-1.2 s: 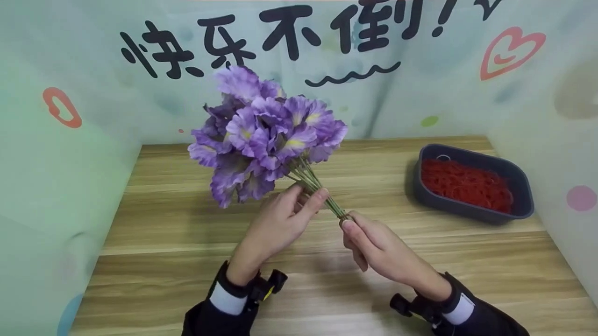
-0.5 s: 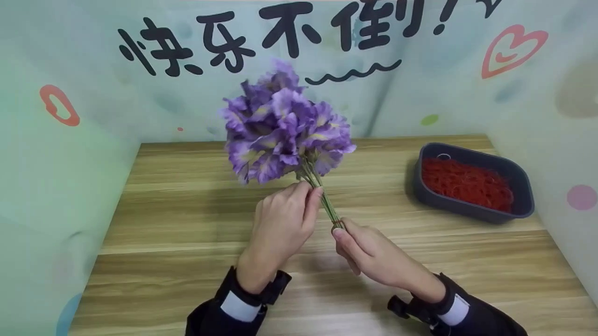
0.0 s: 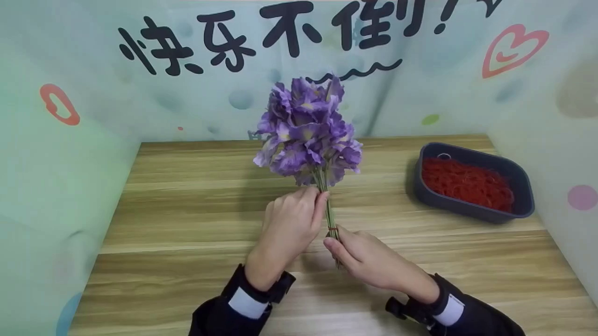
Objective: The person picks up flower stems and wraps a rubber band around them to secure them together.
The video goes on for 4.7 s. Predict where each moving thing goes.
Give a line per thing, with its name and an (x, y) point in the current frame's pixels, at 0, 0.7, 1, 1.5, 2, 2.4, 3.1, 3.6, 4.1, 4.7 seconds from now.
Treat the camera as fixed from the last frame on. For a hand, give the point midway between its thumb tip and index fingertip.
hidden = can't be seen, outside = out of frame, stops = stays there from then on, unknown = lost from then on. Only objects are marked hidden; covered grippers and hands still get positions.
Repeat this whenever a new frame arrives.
purple flower bouquet: (312, 149) (320, 168) (320, 168) (319, 172) (319, 187) (320, 192) stops
left hand: (318, 196) (321, 201) (321, 201) (321, 202) (320, 214) (321, 222) (322, 226) stops
right hand: (328, 240) (327, 244) (328, 244) (330, 244) (330, 250) (332, 259) (332, 265) stops

